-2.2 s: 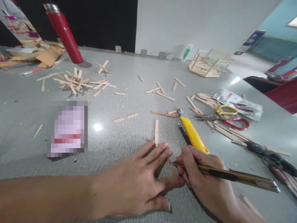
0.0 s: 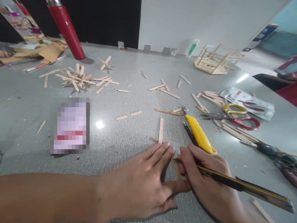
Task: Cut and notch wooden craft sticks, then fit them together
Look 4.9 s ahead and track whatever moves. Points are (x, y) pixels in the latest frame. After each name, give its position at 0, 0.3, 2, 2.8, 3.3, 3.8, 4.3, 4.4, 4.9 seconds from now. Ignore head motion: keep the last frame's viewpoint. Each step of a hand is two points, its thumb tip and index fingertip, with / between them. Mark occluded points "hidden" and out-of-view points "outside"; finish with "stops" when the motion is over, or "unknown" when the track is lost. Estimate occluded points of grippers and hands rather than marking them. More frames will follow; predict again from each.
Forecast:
black and gold craft knife: (232, 182) (232, 184) (227, 176) (230, 169) (232, 177) (234, 178) (231, 177) (229, 177) (229, 183)
wooden craft stick with partly cut notch: (178, 172) (178, 171) (178, 171) (173, 166) (171, 171) (176, 173) stops
left hand: (178, 205)/(191, 179) (176, 198)/(186, 176) (174, 197)/(174, 175) (175, 191)/(185, 178) (174, 193)/(179, 177) (175, 205)/(186, 180) (175, 196)/(186, 173) (174, 194)/(185, 173) (170, 196)/(182, 171)

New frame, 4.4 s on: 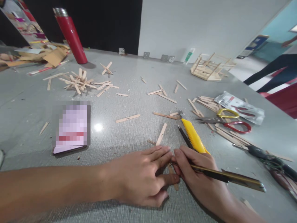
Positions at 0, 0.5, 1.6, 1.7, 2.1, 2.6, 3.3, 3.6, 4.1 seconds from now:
right hand: (174, 150)/(181, 170) (172, 152)/(178, 170) (173, 149)/(179, 170) (173, 150)/(179, 170) (173, 148)/(181, 171) (173, 154)/(177, 170) (177, 148)/(183, 172) (174, 149)/(181, 172) (173, 156)/(178, 172)

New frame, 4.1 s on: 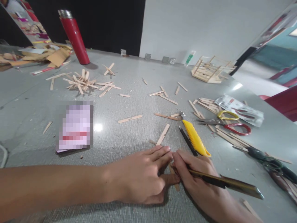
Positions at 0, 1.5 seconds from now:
black and gold craft knife: (218, 181) (223, 176)
right hand: (175, 156)/(179, 173) (181, 147)/(184, 164)

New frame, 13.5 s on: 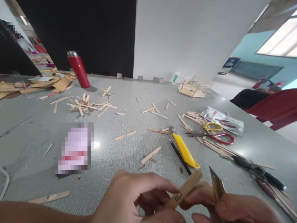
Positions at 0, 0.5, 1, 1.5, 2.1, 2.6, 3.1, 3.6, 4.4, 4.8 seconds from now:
black and gold craft knife: hidden hidden (211, 198) (194, 197) (190, 201) (190, 200) (192, 198) (195, 187) (197, 192) (200, 189)
wooden craft stick with partly cut notch: (179, 196) (166, 185) (158, 178) (158, 175) (157, 175) (157, 174) (157, 174) (156, 175) (156, 176) (156, 179)

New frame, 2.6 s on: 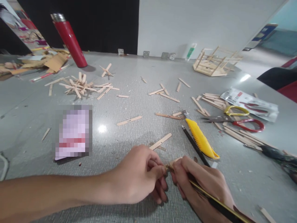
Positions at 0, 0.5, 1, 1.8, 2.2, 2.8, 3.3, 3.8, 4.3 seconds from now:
black and gold craft knife: (215, 202) (217, 200) (223, 187) (226, 194) (232, 191) (231, 198) (229, 184) (227, 192) (225, 192)
wooden craft stick with partly cut notch: (169, 166) (169, 166) (168, 166) (168, 168) (168, 171) stops
left hand: (167, 166)/(167, 182) (167, 166)/(168, 183) (164, 167)/(168, 185) (167, 167)/(166, 182) (166, 169)/(164, 185) (150, 169)/(153, 175) (171, 199)/(166, 185) (166, 202)/(173, 186) (163, 195)/(170, 185)
right hand: (174, 165)/(185, 187) (173, 162)/(182, 185) (170, 156)/(180, 179) (173, 159)/(183, 181) (177, 159)/(183, 182) (182, 161)/(182, 170) (176, 160)/(183, 179) (174, 163)/(186, 186) (174, 161)/(188, 185)

